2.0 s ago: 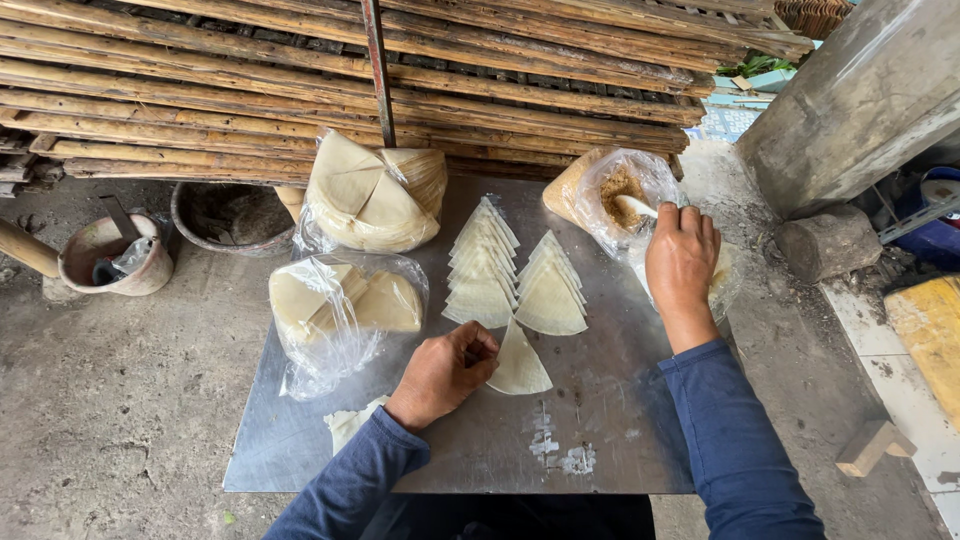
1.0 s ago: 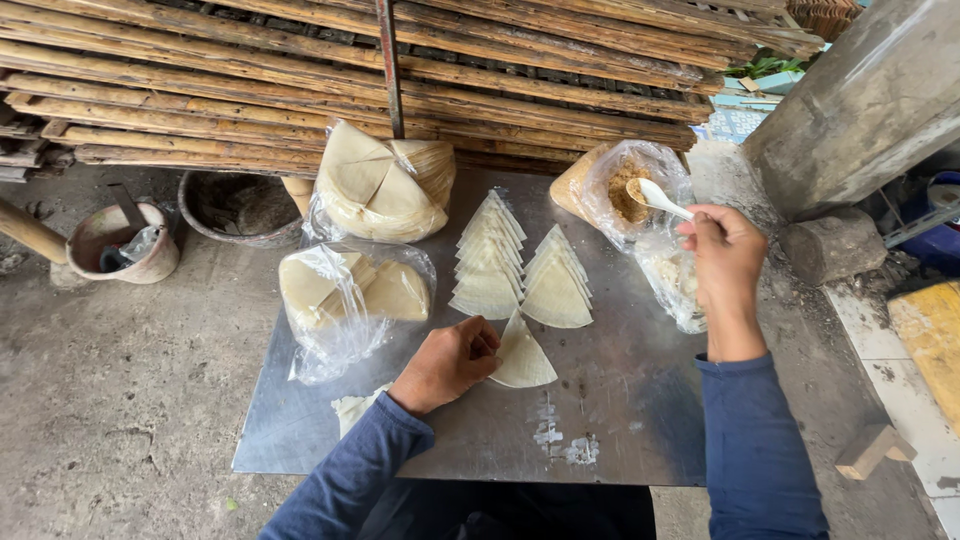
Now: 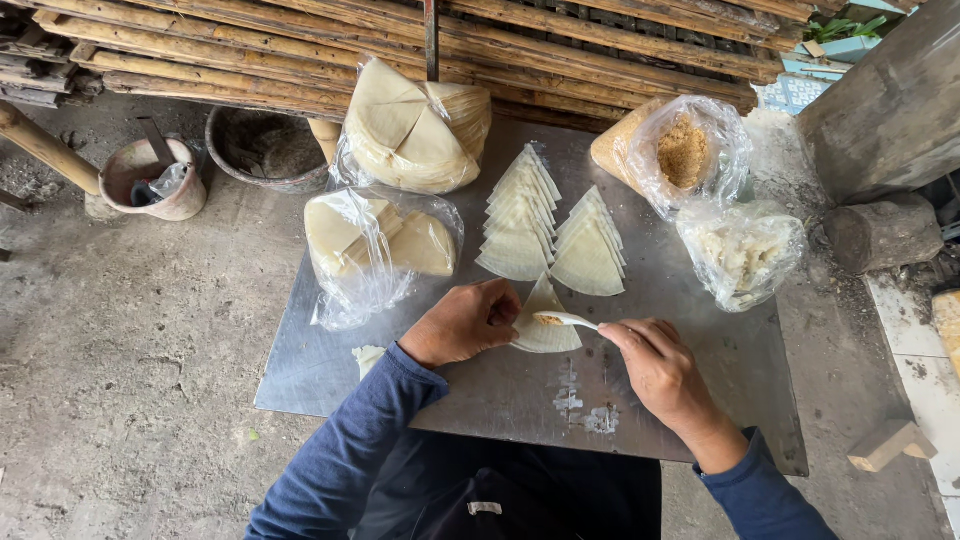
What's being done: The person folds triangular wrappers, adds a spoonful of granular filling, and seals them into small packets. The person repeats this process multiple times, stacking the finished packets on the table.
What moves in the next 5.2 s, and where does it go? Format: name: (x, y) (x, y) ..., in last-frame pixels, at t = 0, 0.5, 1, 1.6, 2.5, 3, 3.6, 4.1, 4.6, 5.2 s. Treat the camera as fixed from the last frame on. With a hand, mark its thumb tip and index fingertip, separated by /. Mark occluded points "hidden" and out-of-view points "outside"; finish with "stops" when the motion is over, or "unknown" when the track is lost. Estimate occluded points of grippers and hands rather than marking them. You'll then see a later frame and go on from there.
white plastic spoon: (567, 320) (563, 325) (561, 323) (703, 157) (709, 185) (578, 319) (564, 319) (558, 320) (708, 188) (683, 172)
left hand: (511, 335)/(511, 313) (511, 336)/(511, 311) (508, 340)/(511, 314) (512, 352)/(510, 323) (511, 349)/(508, 322) (511, 349)/(507, 322) (510, 349)/(508, 323) (513, 349)/(511, 323) (513, 345)/(511, 321) (518, 349)/(518, 335)
right hand: (621, 338)/(607, 323) (605, 354)/(593, 334) (606, 356)/(598, 335) (733, 169)/(728, 162) (758, 208)/(747, 197) (625, 328)/(618, 320) (601, 340)/(594, 330) (596, 341)/(587, 331) (752, 224)/(741, 217) (587, 358)/(583, 337)

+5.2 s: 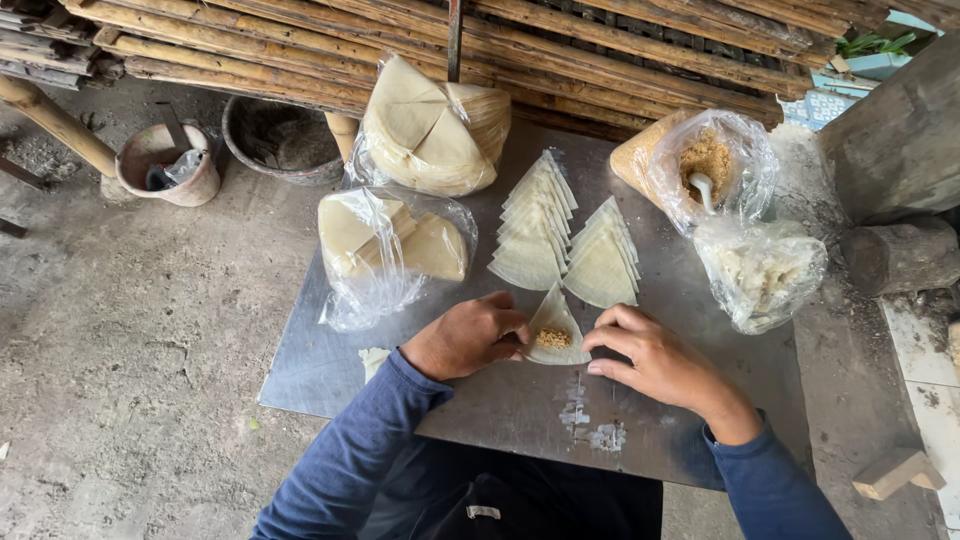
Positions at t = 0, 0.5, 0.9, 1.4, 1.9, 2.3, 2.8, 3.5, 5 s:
left hand: (523, 359)/(523, 344) (529, 343)/(525, 327) (536, 338)/(537, 322) (537, 335)/(543, 306) (535, 342)/(534, 329) (539, 344)/(539, 331) (534, 359)/(542, 338) (538, 350)/(536, 336) (546, 315)/(541, 297)
right hand: (593, 371)/(590, 349) (584, 366)/(589, 342) (584, 354)/(585, 345) (577, 359)/(583, 349) (590, 342)/(585, 335) (564, 351)/(569, 335) (560, 365)/(558, 349) (563, 357)/(556, 343) (566, 324)/(568, 316)

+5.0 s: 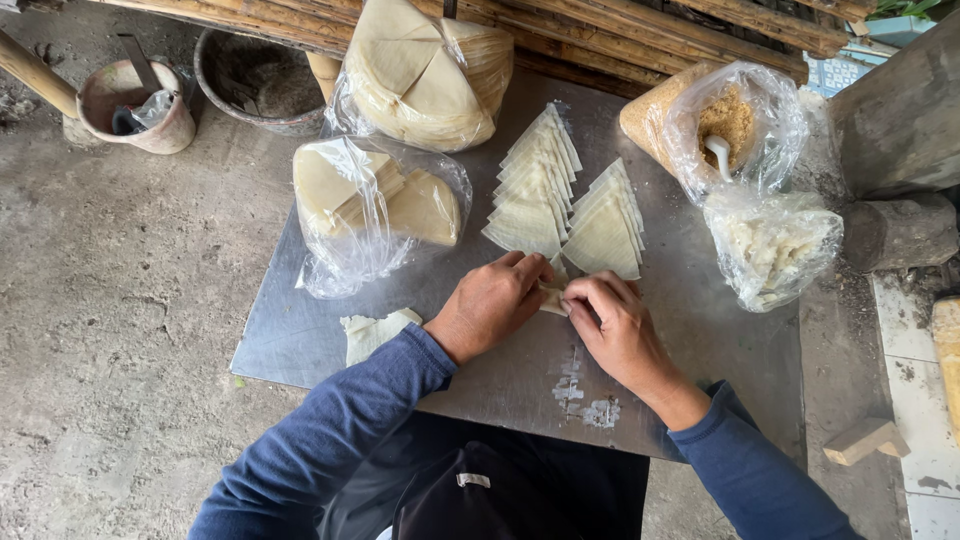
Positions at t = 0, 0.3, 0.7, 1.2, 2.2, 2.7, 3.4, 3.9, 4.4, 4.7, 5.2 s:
triangular pastry wrapper: (554, 295) (557, 295) (555, 290) (556, 291) (551, 288) (553, 281) (554, 278) (553, 275) (549, 301) (537, 282) (549, 279)
left hand: (547, 294)/(542, 274) (546, 291)/(542, 285) (545, 314)/(544, 298) (543, 302)/(542, 295) (543, 295)/(538, 286) (543, 295)/(539, 284) (545, 282)/(538, 269) (545, 283)/(543, 264) (539, 301)/(535, 293) (521, 256)/(526, 238) (533, 278)/(537, 262)
right hand: (567, 304)/(570, 296) (569, 305)/(567, 295) (556, 316)/(560, 308) (552, 317)/(561, 308) (557, 308)/(561, 290) (556, 299)/(559, 290) (559, 292)/(563, 275) (561, 287)/(563, 269) (549, 330)/(552, 304) (530, 318)/(545, 256) (546, 294)/(552, 267)

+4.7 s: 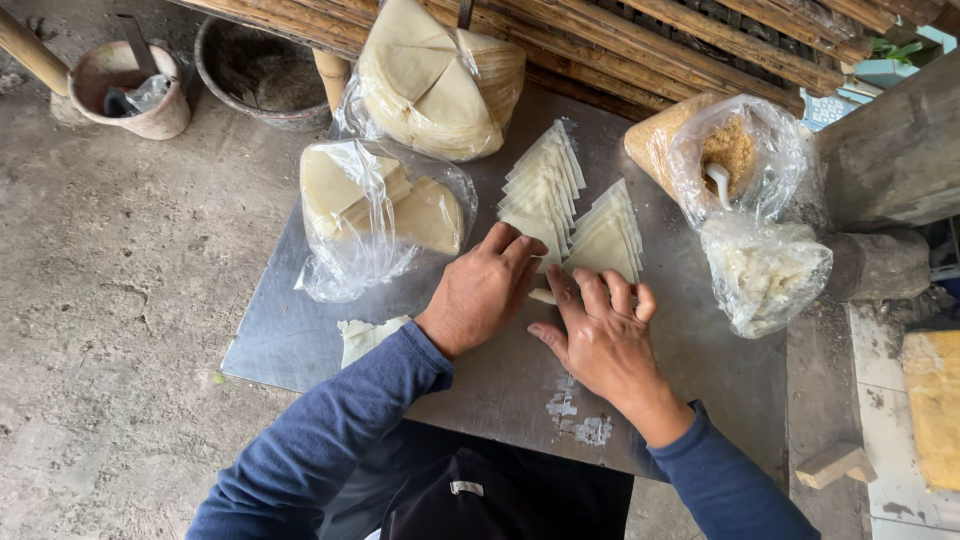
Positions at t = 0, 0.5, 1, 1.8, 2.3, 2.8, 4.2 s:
triangular pastry wrapper: (543, 295) (554, 293) (583, 325) hidden hidden hidden hidden
triangular pastry wrapper: (533, 233) (533, 233) (533, 233) (533, 233) (533, 233) (530, 235) (553, 329)
left hand: (529, 270)/(536, 251) (539, 291)/(543, 275) (528, 256)/(527, 244) (517, 252)/(516, 244) (499, 246)/(493, 230) (511, 241)/(507, 236) (523, 339)/(506, 328)
right hand: (533, 331)/(553, 270) (549, 308)/(557, 281) (590, 342)/(582, 327) (497, 429)/(498, 410) (541, 334)/(541, 309) (545, 246)/(546, 239) (720, 238)/(740, 206)

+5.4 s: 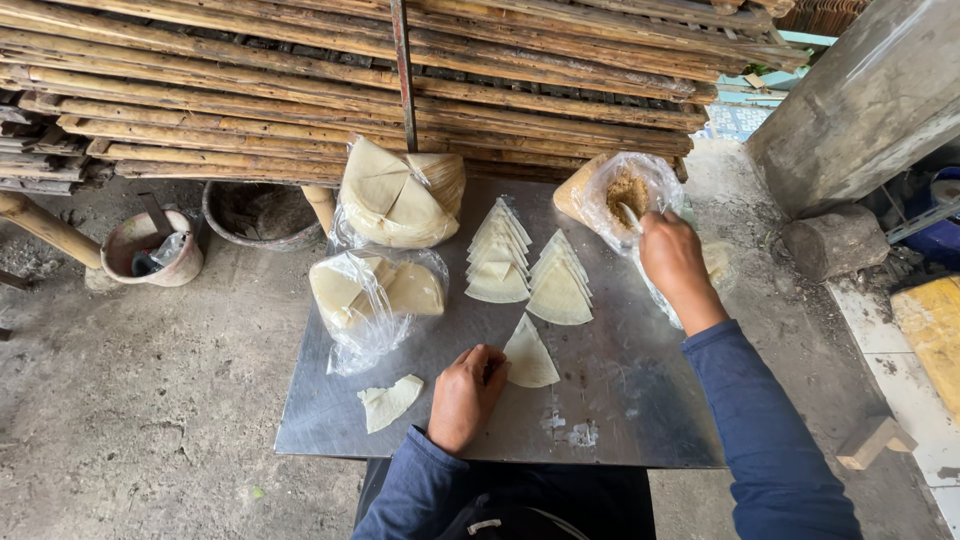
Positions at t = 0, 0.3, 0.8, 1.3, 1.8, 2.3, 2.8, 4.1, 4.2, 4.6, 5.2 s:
white plastic spoon: (633, 219) (651, 212) (591, 314) (540, 356) (540, 358) (651, 235) (626, 218) stops
left hand: (504, 368)/(499, 358) (502, 367)/(498, 358) (497, 369)/(493, 357) (493, 369)/(489, 357) (492, 368)/(490, 355) (497, 367)/(494, 357) (508, 369)/(506, 354) (511, 379)/(513, 365) (508, 382)/(514, 367) (516, 393)/(516, 370) (518, 394)/(518, 367)
right hand: (651, 234)/(651, 228) (678, 224)/(671, 221) (629, 338)/(619, 327) (587, 379)/(572, 360) (587, 379)/(573, 361) (694, 271)/(690, 266) (573, 380)/(565, 354) (534, 383)/(529, 364) (534, 384)/(529, 370) (537, 392)/(527, 373) (537, 377)/(528, 364)

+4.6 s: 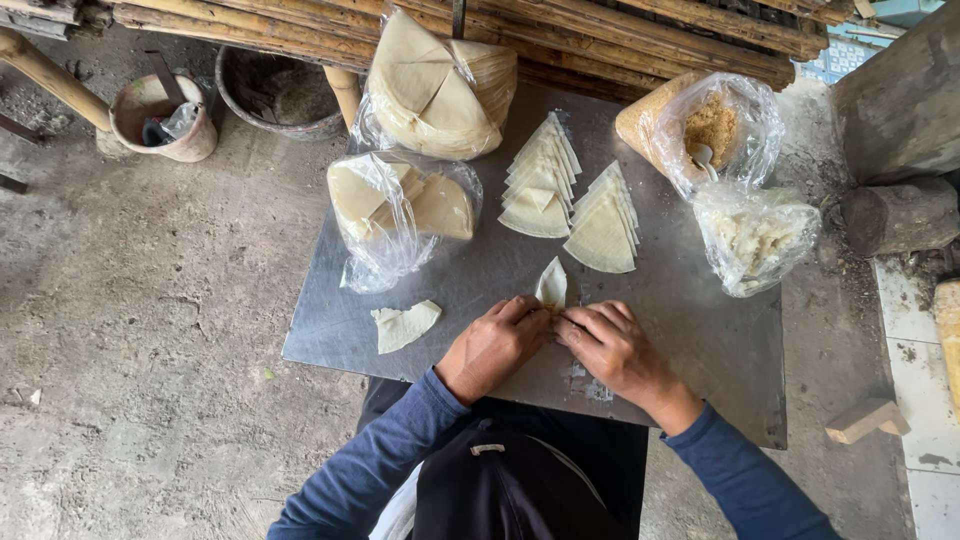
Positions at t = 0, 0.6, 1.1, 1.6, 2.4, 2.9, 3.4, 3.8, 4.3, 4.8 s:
left hand: (541, 340)/(545, 315) (544, 341)/(548, 313) (543, 298)/(546, 293) (549, 304)/(549, 292) (541, 300)/(541, 290) (543, 295)/(540, 287) (549, 300)/(538, 286) (544, 292)/(537, 284) (545, 283)/(541, 277) (549, 283)/(548, 276)
right hand: (563, 341)/(557, 320) (566, 326)/(560, 312) (567, 305)/(566, 297) (556, 314)/(558, 307) (553, 307)/(556, 298) (554, 301)/(556, 293) (558, 299)/(557, 291) (553, 303)/(557, 296) (557, 298)/(561, 288) (563, 287)/(563, 279)

